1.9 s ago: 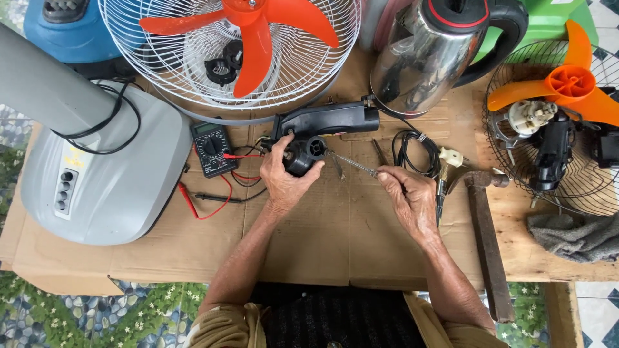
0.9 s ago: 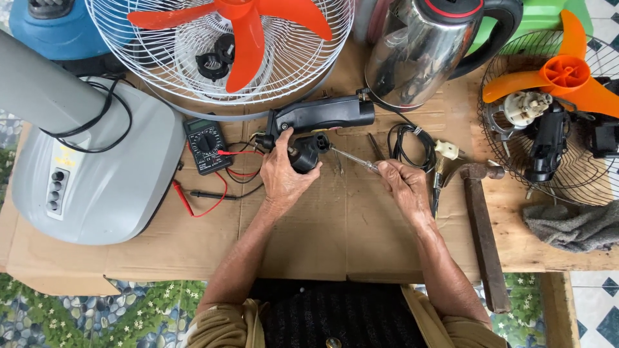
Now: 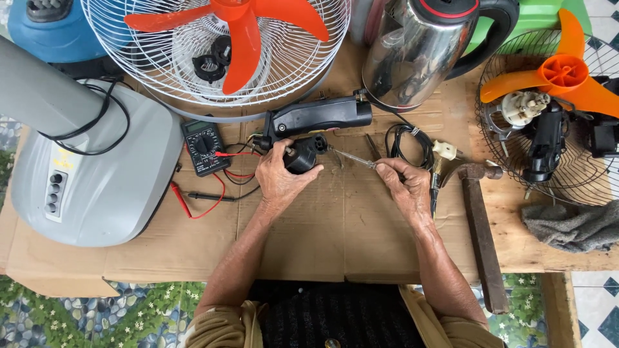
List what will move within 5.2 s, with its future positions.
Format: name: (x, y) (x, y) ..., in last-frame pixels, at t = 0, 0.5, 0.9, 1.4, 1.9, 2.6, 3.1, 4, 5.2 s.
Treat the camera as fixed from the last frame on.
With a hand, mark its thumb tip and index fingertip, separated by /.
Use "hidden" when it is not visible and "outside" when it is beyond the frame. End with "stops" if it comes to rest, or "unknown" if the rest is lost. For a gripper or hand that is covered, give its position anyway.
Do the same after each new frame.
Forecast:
clear-handled tester screwdriver: (372, 165) (375, 166) (379, 154) (371, 150) (377, 147) (379, 139) (373, 144) (366, 152) (361, 156)
left hand: (317, 167)/(290, 144) (318, 167)/(294, 147) (319, 166)/(295, 146) (318, 165)/(294, 147) (318, 165)/(291, 143) (317, 162)/(294, 139) (315, 158)/(291, 132) (301, 150)/(290, 145) (312, 174)/(301, 142)
right hand: (379, 165)/(374, 162) (379, 168)/(375, 163) (376, 158)/(380, 154) (364, 152)/(380, 156) (375, 152)/(382, 152) (381, 142)/(394, 141) (373, 150)/(383, 147) (366, 153)/(365, 148) (360, 159)/(361, 151)

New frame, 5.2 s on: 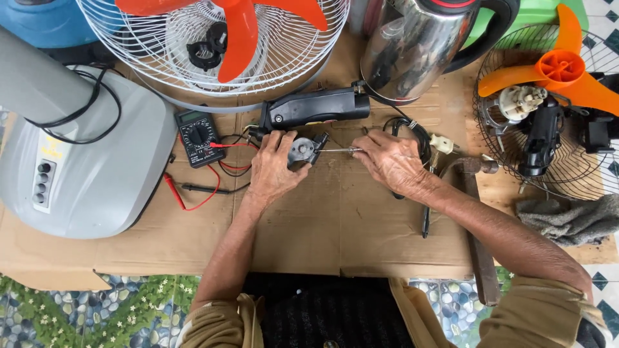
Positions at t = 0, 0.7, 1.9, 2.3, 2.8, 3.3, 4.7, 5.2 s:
black plastic fan neck joint with metal link: (303, 151) (293, 149) (300, 153) (299, 151) (299, 148) (294, 155) (292, 158) (302, 165)
clear-handled tester screwdriver: (355, 150) (417, 139) (420, 211) (415, 200) stops
black-handled screwdriver: (393, 190) (393, 190) (393, 190) (393, 190) (393, 190) (388, 177) (342, 195) (340, 194)
left hand: (306, 168)/(295, 135) (295, 145)/(299, 133) (298, 155)/(305, 142) (297, 154)/(303, 140) (294, 152)/(303, 141) (289, 157)/(305, 147) (272, 141)/(285, 138) (285, 155)/(290, 141)
right hand: (354, 153)/(356, 145) (426, 144)/(424, 139) (406, 211)/(422, 215) (405, 202)/(418, 205) (396, 194)/(405, 187) (398, 194)/(396, 181) (366, 204)/(373, 192) (364, 203)/(369, 191)

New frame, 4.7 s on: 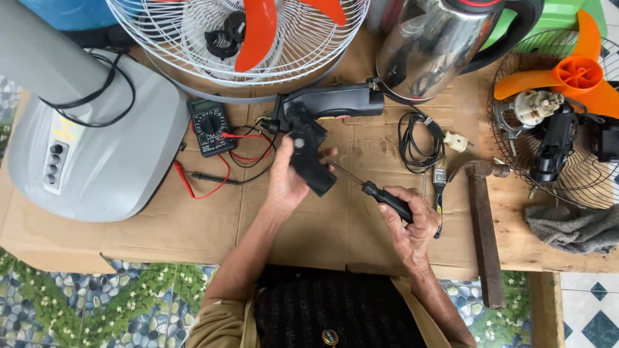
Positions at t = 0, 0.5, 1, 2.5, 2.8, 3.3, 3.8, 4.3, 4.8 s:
black plastic fan neck joint with metal link: (309, 153) (319, 160) (318, 157) (347, 149) (347, 149) (348, 152) (349, 153) stops
black-handled screwdriver: (371, 189) (370, 188) (388, 185) (461, 186) (478, 184) (456, 186) stops
black plastic fan neck joint with ribbed pivot and knob: (554, 145) (554, 145) (554, 145) (554, 145) (554, 145) (560, 134) (581, 134) (463, 171) (326, 175)
left hand: (290, 134)/(302, 132) (302, 149)/(307, 135) (327, 175)/(308, 136) (352, 166)/(333, 147) (351, 168)/(331, 143) (353, 174)/(334, 147) (350, 175)/(335, 148) (347, 174)/(337, 138) (319, 159)/(333, 155)
right hand: (380, 202)/(388, 191) (379, 201)/(384, 190) (397, 199)/(402, 191) (429, 203)/(443, 190) (426, 200)/(446, 184) (530, 144)/(585, 136) (553, 158)/(590, 137) (460, 179)/(453, 148) (332, 180)/(343, 141)

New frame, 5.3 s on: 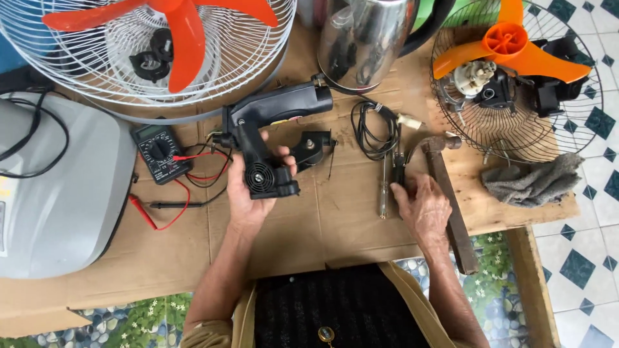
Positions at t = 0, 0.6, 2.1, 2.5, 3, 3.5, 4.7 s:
black-handled screwdriver: (399, 162) (398, 162) (329, 182) (303, 190) (310, 193) (312, 192) (294, 159)
black plastic fan neck joint with ribbed pivot and knob: (261, 164) (265, 158) (242, 159) (241, 160) (243, 160) (245, 160) (223, 121)
left hand: (235, 155)/(268, 135) (241, 148)/(268, 131) (227, 152)/(237, 136) (242, 153)/(236, 141) (235, 161)/(239, 136) (245, 159)/(242, 137) (228, 122)/(225, 109)
right hand: (392, 186)/(409, 179) (394, 187)/(409, 173) (347, 192)/(346, 174) (325, 199)/(323, 183) (330, 200)/(325, 185) (333, 198)/(328, 187) (316, 165)/(305, 148)

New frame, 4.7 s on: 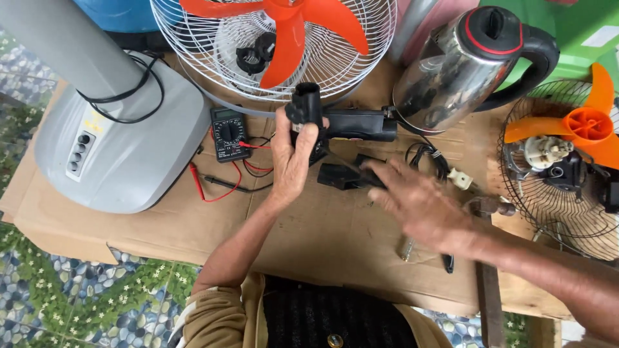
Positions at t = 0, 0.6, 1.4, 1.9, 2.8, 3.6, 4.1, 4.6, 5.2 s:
black-handled screwdriver: (366, 174) (367, 168) (374, 161) (378, 162) (381, 159) (384, 168) (386, 157) stops
black plastic fan neck joint with ribbed pivot and knob: (309, 122) (312, 116) (313, 113) (316, 114) (312, 108) (323, 113) stops
left hand: (313, 124)/(312, 112) (313, 122)/(315, 103) (316, 123)/(309, 97) (321, 121)/(315, 92) (311, 108)/(316, 95) (320, 117)/(328, 103) (315, 108)/(323, 91) (318, 108)/(331, 96) (321, 112)/(333, 104)
right hand: (376, 186)/(369, 168) (368, 180)/(373, 170) (372, 172)/(376, 178) (380, 174)/(378, 172) (388, 165)/(376, 141) (405, 184)/(387, 160) (396, 160)/(383, 145) (399, 166)/(395, 140) (408, 164)/(408, 140)

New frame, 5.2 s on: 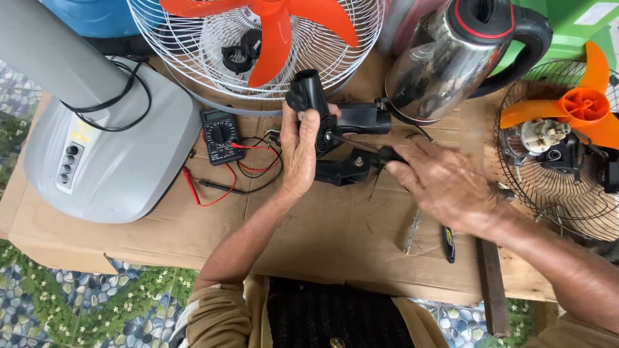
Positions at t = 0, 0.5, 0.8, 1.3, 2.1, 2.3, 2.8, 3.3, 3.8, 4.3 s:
black-handled screwdriver: (385, 153) (386, 152) (388, 165) (394, 162) (390, 165) (389, 165) (390, 162) (388, 159) (395, 164) (391, 174)
black plastic fan neck joint with ribbed pivot and knob: (314, 109) (319, 111) (325, 117) (317, 112) (324, 119) (321, 119) (318, 117) (322, 118) (328, 124) (326, 126)
left hand: (313, 110)/(325, 101) (319, 112)/(323, 104) (331, 127)/(324, 104) (312, 113)/(322, 99) (325, 129)/(324, 111) (322, 126)/(324, 112) (321, 121)/(323, 110) (323, 127)/(320, 111) (332, 134)/(326, 110) (329, 135)/(324, 108)
right hand: (404, 158)/(403, 133) (397, 164)/(389, 137) (396, 173)/(394, 167) (402, 174)/(398, 158) (406, 171)/(398, 158) (398, 173)/(393, 150) (397, 167)/(402, 165) (397, 166)/(401, 152) (397, 165)/(413, 170) (408, 192)/(389, 163)

